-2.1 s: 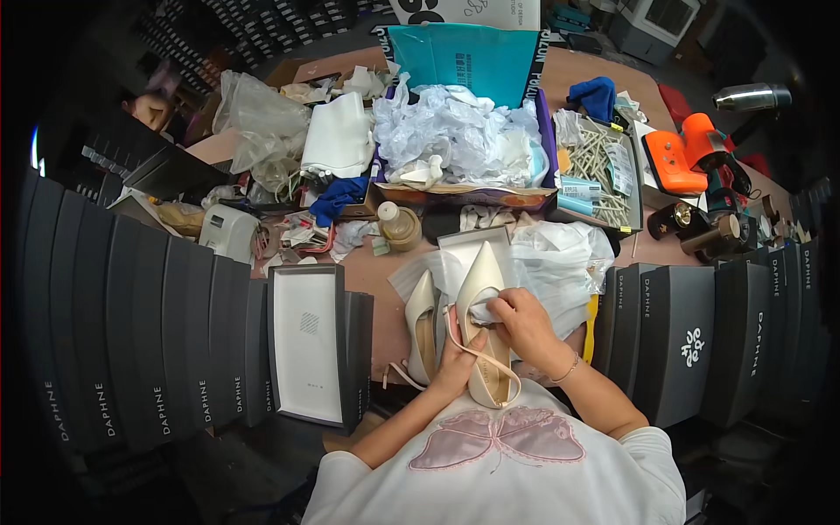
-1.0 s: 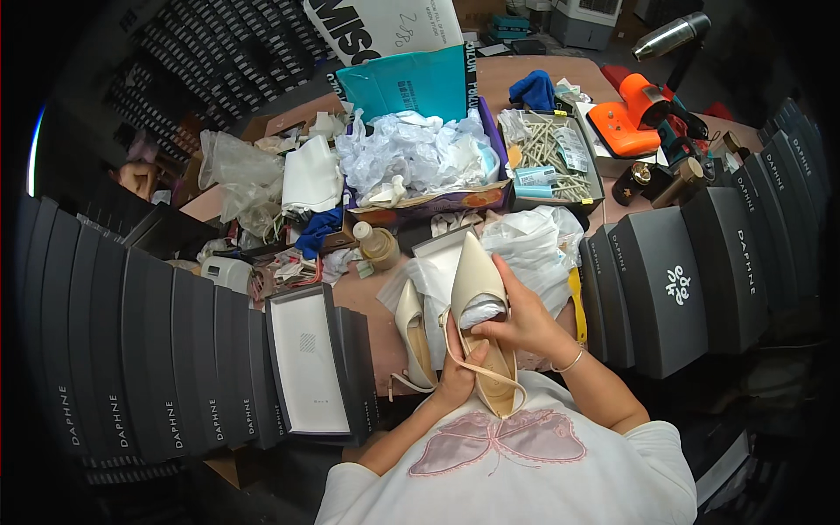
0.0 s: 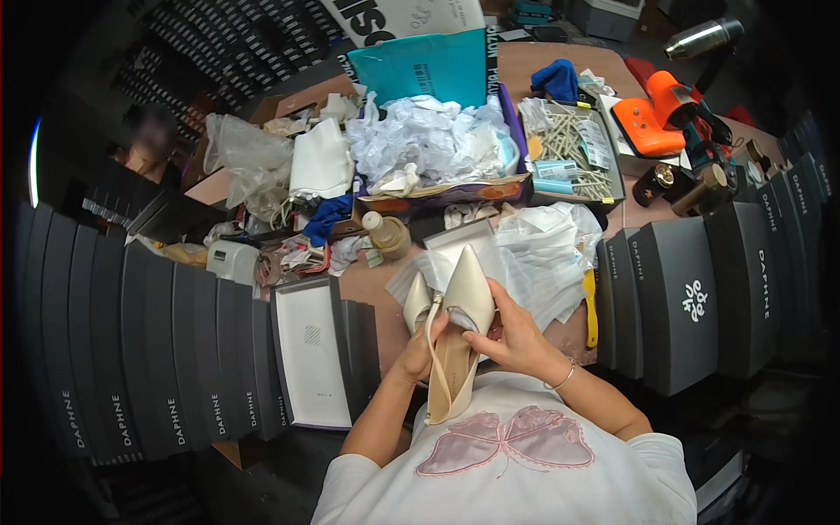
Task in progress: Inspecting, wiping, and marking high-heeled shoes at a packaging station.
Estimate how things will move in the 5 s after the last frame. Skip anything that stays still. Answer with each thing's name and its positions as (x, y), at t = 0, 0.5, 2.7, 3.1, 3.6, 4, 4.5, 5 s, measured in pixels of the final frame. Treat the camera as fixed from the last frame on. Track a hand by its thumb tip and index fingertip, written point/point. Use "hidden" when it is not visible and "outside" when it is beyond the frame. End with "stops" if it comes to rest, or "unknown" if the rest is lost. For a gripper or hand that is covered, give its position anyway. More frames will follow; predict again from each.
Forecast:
cream pointed high-heeled shoe: (459, 328) (461, 362) (433, 374) (419, 369) (415, 359) (422, 363) (422, 365) (460, 358)
small white wiping cloth: (469, 213) (469, 213) (475, 302) (431, 300) (386, 216) (461, 188) (385, 214) (484, 287)
clear plastic bottle: (387, 234) (387, 234) (387, 234) (387, 234) (383, 238) (413, 212) (383, 234) (386, 233)
crumpled tissue paper wad: (461, 319) (472, 352) (437, 366) (422, 364) (418, 352) (424, 356) (425, 356) (467, 352)
left hand: (439, 308)/(454, 291) (491, 320)/(501, 317) (431, 330)/(443, 320) (408, 332)/(418, 322) (400, 321)/(409, 312) (400, 323)/(411, 315) (404, 320)/(413, 310) (457, 306)/(468, 296)
right hand: (468, 338)/(480, 276) (570, 254)/(579, 225) (464, 288)/(466, 290) (422, 295)/(418, 283) (387, 232)/(373, 219) (441, 194)/(449, 183) (389, 222)/(382, 210) (491, 313)/(481, 297)

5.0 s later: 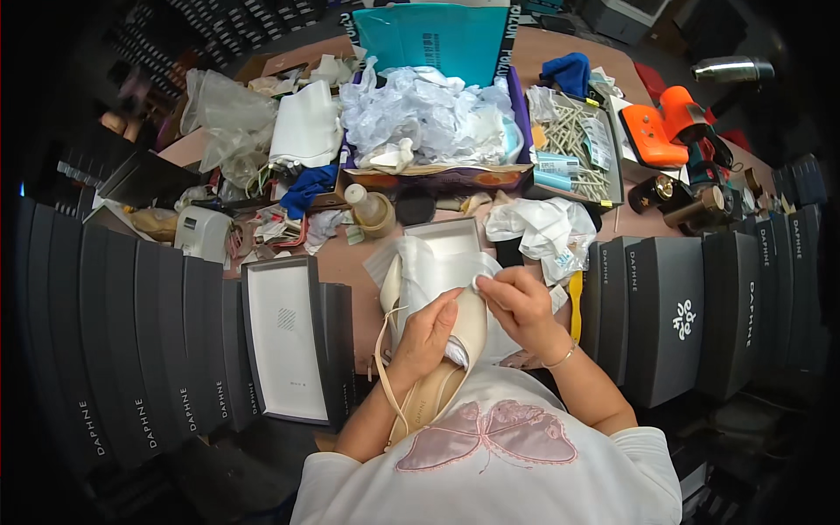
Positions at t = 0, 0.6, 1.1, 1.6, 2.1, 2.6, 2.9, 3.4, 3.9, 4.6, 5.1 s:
cream pointed high-heeled shoe: (448, 357) (445, 361) (444, 359) (441, 363) (442, 362) (439, 361) (437, 360) (417, 301) (440, 327) (443, 338) (437, 337)
small white wiping cloth: (480, 285) (472, 300) (469, 292) (469, 297) (514, 298) (504, 331) (497, 332) (483, 273) (457, 289) (435, 269) (451, 312)
crumpled tissue paper wad: (455, 352) (451, 359) (447, 360) (444, 363) (444, 359) (438, 355) (435, 353) (407, 282) (437, 323) (434, 330) (432, 335)
left hand: (450, 302)/(460, 291) (446, 308)/(455, 297) (443, 312)/(451, 299) (440, 311)/(447, 298) (462, 377)/(456, 298) unknown
right hand: (485, 313)/(478, 297) (481, 326)/(476, 313) (474, 324)/(472, 310) (475, 324)/(472, 313) (508, 282)/(502, 272) (496, 320)/(492, 317) (484, 332)/(487, 322) (467, 281)/(470, 264) (461, 305)/(461, 287) (450, 301)/(446, 281) (453, 317)/(450, 303)

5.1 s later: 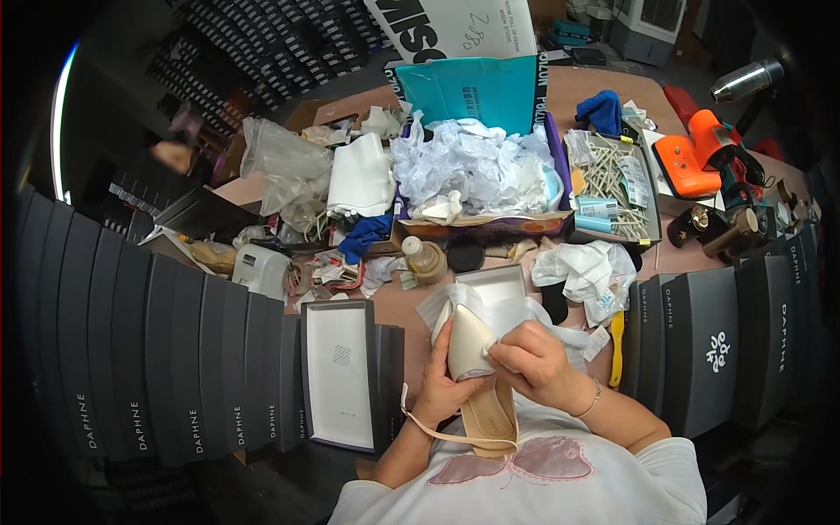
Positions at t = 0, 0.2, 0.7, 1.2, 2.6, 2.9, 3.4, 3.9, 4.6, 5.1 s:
cream pointed high-heeled shoe: (479, 375) (479, 375) (480, 375) (472, 372) (446, 357) (446, 359) (444, 356) (441, 360) (481, 368) (480, 375)
small white wiping cloth: (491, 353) (471, 321) (469, 328) (475, 348) (415, 245) (415, 250) (488, 243) (418, 246) (482, 332) (473, 331)
crumpled tissue paper wad: (475, 374) (474, 373) (473, 372) (468, 371) (441, 354) (442, 358) (438, 353) (437, 356) (480, 365) (479, 373)
right hand: (493, 358)/(489, 346) (483, 349)/(479, 334) (482, 347)/(475, 331) (479, 349)/(474, 336) (420, 256)/(412, 243) (422, 261)/(414, 242) (477, 231)/(488, 224) (426, 256)/(418, 243) (490, 348)/(481, 329) (482, 351)/(475, 332)

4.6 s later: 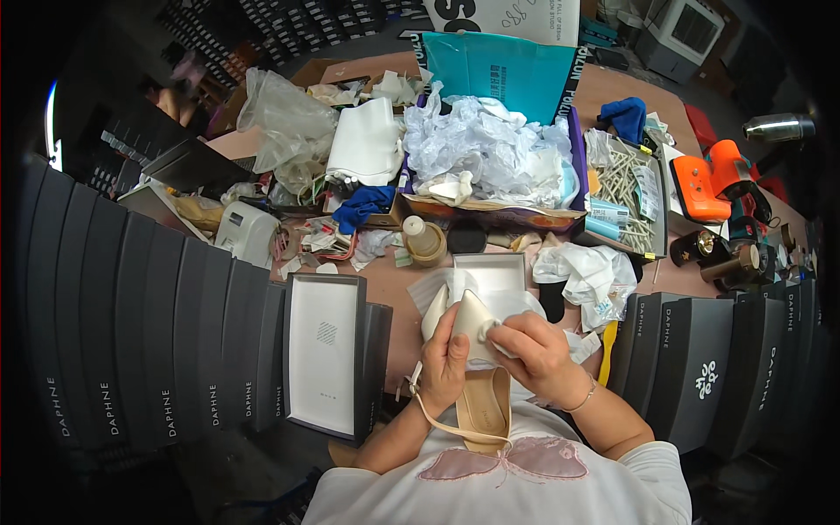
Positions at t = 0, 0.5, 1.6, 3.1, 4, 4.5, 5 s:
small white wiping cloth: (490, 332) (481, 330) (474, 326) (471, 325) (473, 326) (473, 341) (463, 312)
left hand: (463, 337)/(460, 303) (456, 342)/(455, 308) (452, 340)/(451, 307) stops
right hand: (495, 349)/(491, 330) (487, 352)/(484, 332) (480, 352)/(476, 329) (479, 349)/(475, 330) (475, 341)/(475, 323) (475, 349)/(476, 333) (473, 337)/(474, 320)

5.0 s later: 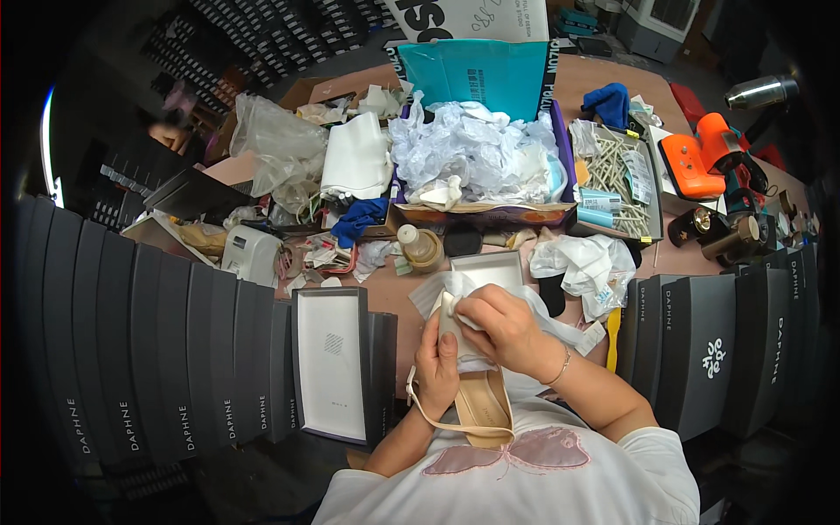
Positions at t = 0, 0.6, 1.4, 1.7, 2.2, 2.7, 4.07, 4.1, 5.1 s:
small white wiping cloth: (458, 311) (456, 306) (507, 332) (491, 328) (477, 339) (463, 309) (466, 308) (470, 311) (472, 321)
right hand: (470, 335)/(468, 318) (471, 334)/(466, 318) (496, 338)/(500, 325) (480, 335)/(485, 321) (472, 340)/(474, 328) (469, 327)/(471, 312) (473, 330)/(471, 313) (476, 332)/(473, 316) (477, 331)/(475, 320)

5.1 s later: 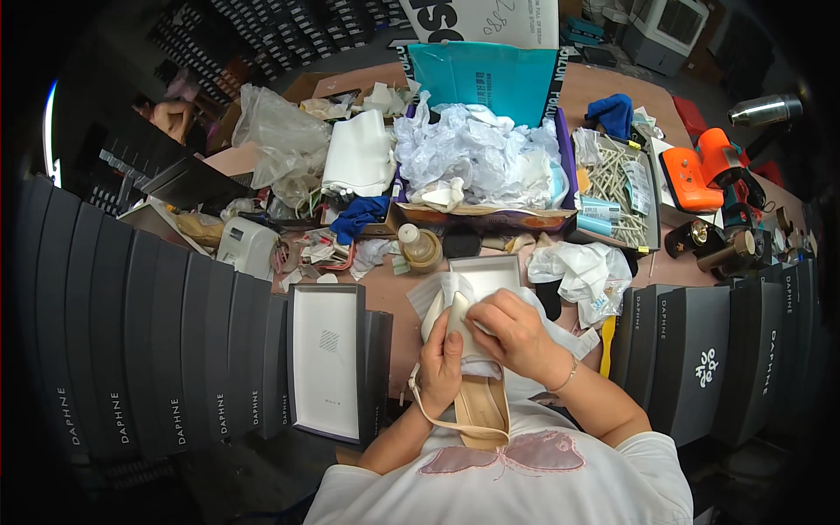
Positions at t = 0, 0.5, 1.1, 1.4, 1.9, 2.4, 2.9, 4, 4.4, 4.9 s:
cream pointed high-heeled shoe: (475, 369) (475, 366) (473, 364) (474, 364) (477, 367) (477, 362) (488, 357) (469, 399) (468, 402) (476, 321)
small white wiping cloth: (472, 322) (481, 329) (484, 340) (487, 342) (473, 320) (507, 320) (540, 328) (542, 384) (516, 348) (553, 328)
crumpled tissue paper wad: (479, 369) (479, 366) (476, 365) (476, 367) (481, 369) (481, 362) (490, 358) (472, 403) (471, 406) (473, 309)
left hand: (455, 333)/(454, 308) (454, 331)/(454, 306) (453, 331)/(453, 305) (453, 330)/(452, 303) (456, 332)/(455, 305) (457, 323)/(458, 299) (470, 313)/(473, 289) (489, 356)/(498, 344) (489, 360)/(498, 350) (435, 275)/(441, 255)
right hand: (477, 332)/(475, 321) (482, 334)/(482, 321) (481, 340)/(479, 326) (485, 342)/(484, 331) (480, 332)/(479, 320) (502, 319)/(500, 313) (540, 293)/(527, 296) (532, 380)/(530, 373) (519, 360)/(521, 353) (539, 328)/(542, 320)

